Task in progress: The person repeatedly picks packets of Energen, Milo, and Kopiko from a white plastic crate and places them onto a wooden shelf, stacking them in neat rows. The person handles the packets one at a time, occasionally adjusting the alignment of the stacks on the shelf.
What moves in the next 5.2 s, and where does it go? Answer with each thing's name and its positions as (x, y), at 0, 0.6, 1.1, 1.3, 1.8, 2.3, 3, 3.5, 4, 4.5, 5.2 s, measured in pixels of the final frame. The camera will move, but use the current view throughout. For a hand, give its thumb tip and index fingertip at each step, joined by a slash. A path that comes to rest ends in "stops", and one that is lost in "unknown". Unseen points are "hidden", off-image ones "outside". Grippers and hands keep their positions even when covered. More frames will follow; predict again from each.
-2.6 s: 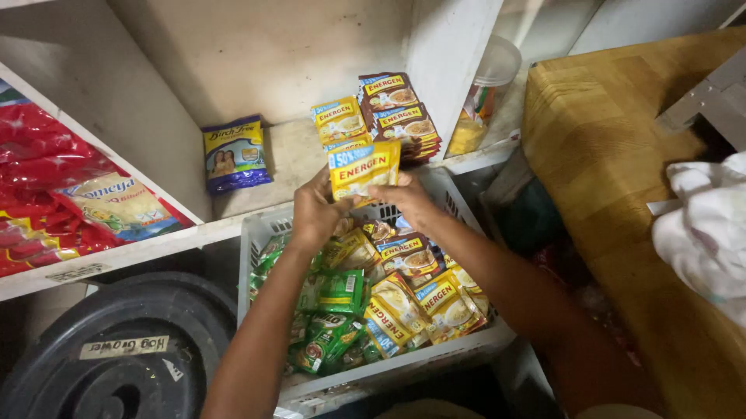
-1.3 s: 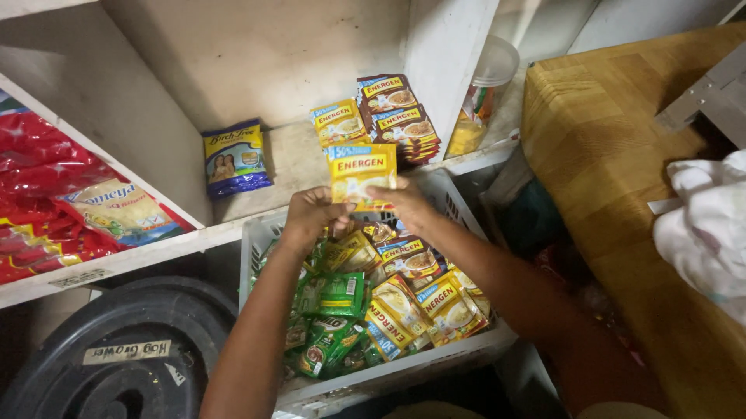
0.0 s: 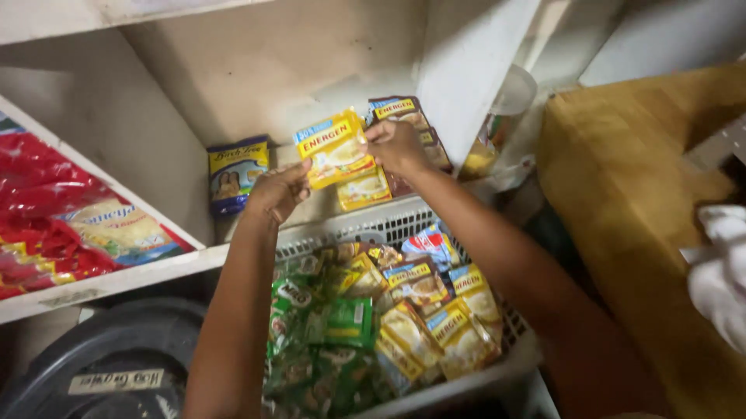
yellow Energen packet: (333, 149) (335, 130) (342, 135) (342, 138) (344, 138) (341, 131) stops
yellow Energen packet: (358, 276) (358, 276) (358, 276) (358, 276) (358, 276) (358, 276) (358, 276) (341, 264) (361, 198) (356, 193) (367, 208)
left hand: (308, 164)/(307, 169) (317, 147)/(315, 146) (327, 145)/(322, 146) (325, 144)/(323, 140) (327, 145)/(323, 140) (307, 168)/(305, 164) (326, 233)/(328, 243) (328, 227)/(329, 231) (326, 206)/(336, 210) (336, 217)/(338, 206) (342, 223)/(338, 221)
right hand: (360, 146)/(365, 141) (365, 122)/(363, 120) (353, 149)/(356, 147) (350, 158)/(354, 158) (350, 155)/(360, 146) (359, 159)/(360, 154) (362, 271)/(365, 270) (348, 263)/(356, 255) (380, 193)/(379, 190) (436, 162)/(421, 155) (376, 210)/(366, 201)

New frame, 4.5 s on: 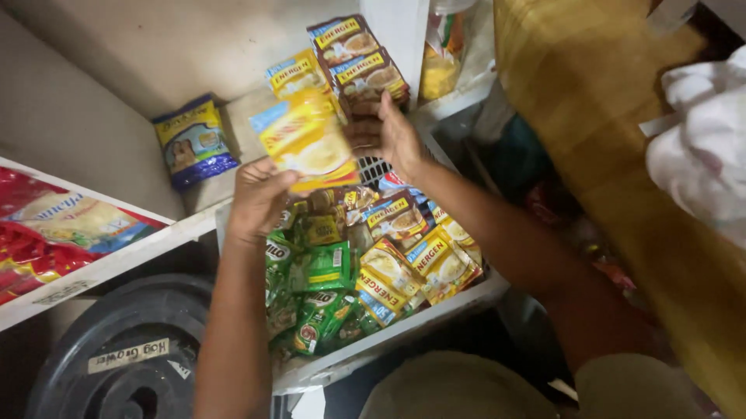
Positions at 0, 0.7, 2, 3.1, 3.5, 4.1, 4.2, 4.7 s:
yellow Energen packet: (305, 142) (327, 157) (320, 181) (318, 126) (315, 126) (313, 127) (310, 125) (329, 131)
left hand: (298, 171)/(299, 161) (311, 178)/(307, 176) (309, 197)/(311, 185) (304, 136)/(302, 134) (307, 137)/(304, 134) (304, 138)/(299, 135) (300, 137)/(297, 134) (314, 169)/(314, 167)
right hand: (393, 96)/(379, 92) (341, 158)/(333, 151) (347, 171)/(354, 179) (330, 99)/(331, 101) (330, 125)/(335, 123) (332, 126)/(338, 125) (320, 114)/(327, 109) (353, 173)/(357, 171)

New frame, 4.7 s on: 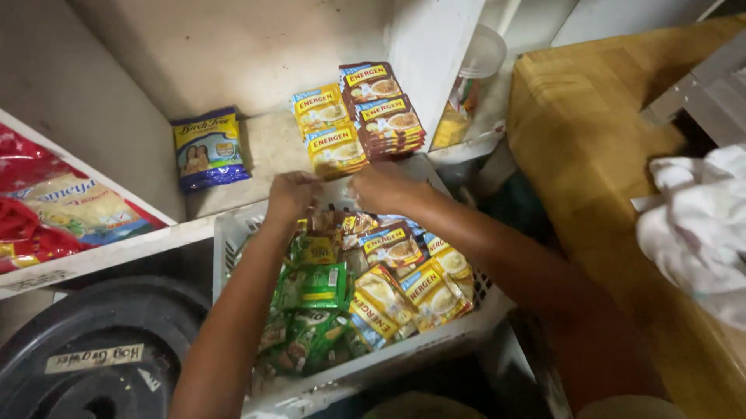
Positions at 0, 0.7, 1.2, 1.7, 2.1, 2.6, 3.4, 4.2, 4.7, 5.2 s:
brown Energen packet: (393, 247) (393, 247) (397, 253) (378, 236) (352, 203) (335, 188) (339, 185) (336, 176) (340, 166) (355, 69)
left hand: (320, 185)/(319, 183) (325, 224)/(325, 223) (323, 214)/(323, 213) (340, 218)/(336, 207) (354, 225)/(355, 213) (341, 209)/(338, 197) (344, 210)/(337, 189) (325, 203)/(323, 197) (320, 188)/(320, 188) (330, 87)/(330, 86)
right hand: (358, 194)/(362, 192) (395, 237)/(396, 230) (394, 249)/(396, 231) (384, 233)/(386, 220) (368, 186)/(367, 179) (353, 212)/(351, 205) (354, 202)/(349, 195) (359, 183)/(352, 185) (367, 165)/(364, 167) (395, 72)/(395, 64)

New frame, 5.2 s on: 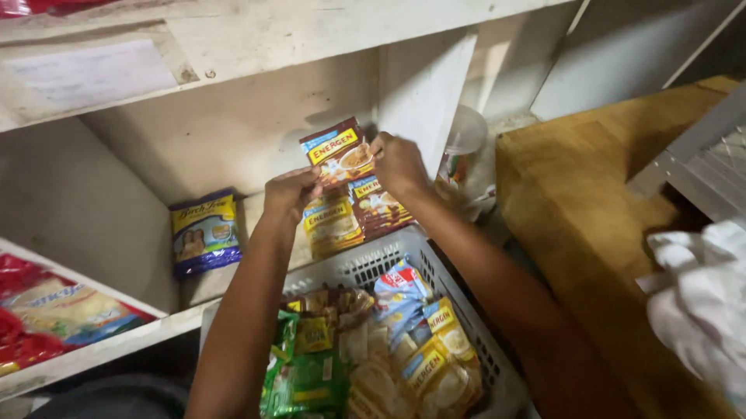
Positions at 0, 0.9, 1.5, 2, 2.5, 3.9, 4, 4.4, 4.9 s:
brown Energen packet: (338, 154) (352, 155) (350, 156) (352, 172) stops
brown Energen packet: hidden hidden hidden hidden hidden (315, 364) (309, 370) (305, 386) (299, 395)
brown Energen packet: hidden (350, 309) (350, 309) (350, 309) (343, 315) (369, 326) (369, 340) (370, 357) (365, 363)
left hand: (316, 169)/(316, 168) (340, 165)/(337, 166) (336, 162)/(333, 166) (305, 219)/(307, 215) (280, 291)/(286, 287) (320, 355)/(327, 345) (324, 359)/(333, 346) (320, 373)/(329, 355) (331, 355)/(330, 356)
right hand: (375, 156)/(374, 149) (359, 164)/(363, 147) (358, 166)/(362, 145) (345, 244)/(341, 236) (354, 320)/(355, 318) (357, 305)/(347, 295) (357, 322)/(340, 312) (339, 342)/(341, 337) (333, 345)/(334, 338)

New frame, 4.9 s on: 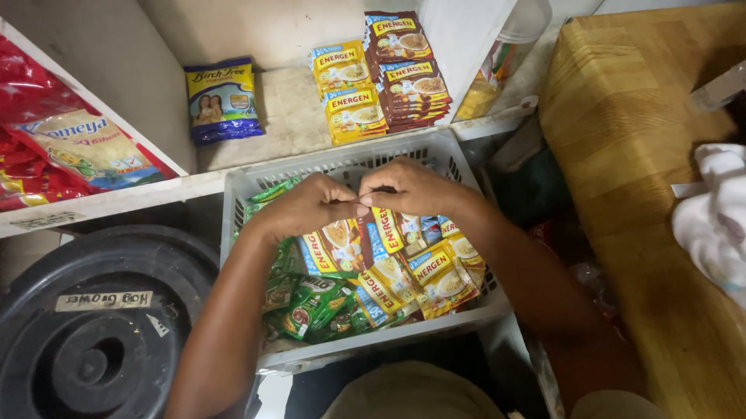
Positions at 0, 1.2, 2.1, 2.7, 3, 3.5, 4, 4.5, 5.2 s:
brown Energen packet: (332, 243) (331, 239) (333, 251) (337, 253) (334, 263) (337, 260) (340, 258) (338, 245) (331, 245)
brown Energen packet: (393, 229) (384, 223) (395, 247) (401, 250) (403, 254) (405, 256) (407, 254) (407, 246) (403, 246)
left hand: (366, 212)/(362, 217) (353, 199)/(353, 208) (362, 247)/(355, 238) (369, 247)/(367, 242) (373, 259)/(370, 240) (370, 257)/(370, 248) (367, 255)/(363, 246) (344, 252)/(354, 242) (339, 250)/(344, 239)
right hand: (368, 205)/(367, 201) (363, 184)/(361, 193) (371, 241)/(366, 237) (381, 249)/(384, 233) (381, 259)/(383, 236) (383, 255)/(383, 241) (386, 253)/(379, 246) (388, 253)/(383, 241) (384, 248)/(380, 239)

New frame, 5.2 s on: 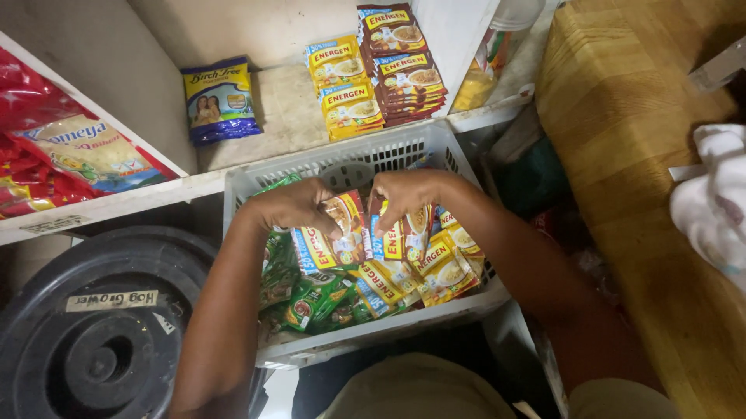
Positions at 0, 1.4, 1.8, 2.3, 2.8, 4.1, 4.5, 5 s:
brown Energen packet: (329, 234) (358, 123) (349, 148) (353, 148) (359, 146) (400, 90) (407, 71) (409, 70)
brown Energen packet: (400, 233) (414, 214) stops
left hand: (336, 239)/(341, 228) (331, 166)/(336, 168) (336, 167)/(337, 154) (321, 153)/(322, 148) (332, 162)/(330, 129) (372, 100)/(366, 97) (387, 81)/(378, 79) (390, 83)/(382, 82)
right hand: (381, 236)/(377, 228) (361, 153)/(356, 145) (375, 142)/(365, 136) (368, 156)/(361, 144) (394, 118)/(378, 120) (428, 96)/(427, 91) (433, 97)/(441, 80) (436, 107)/(444, 76)

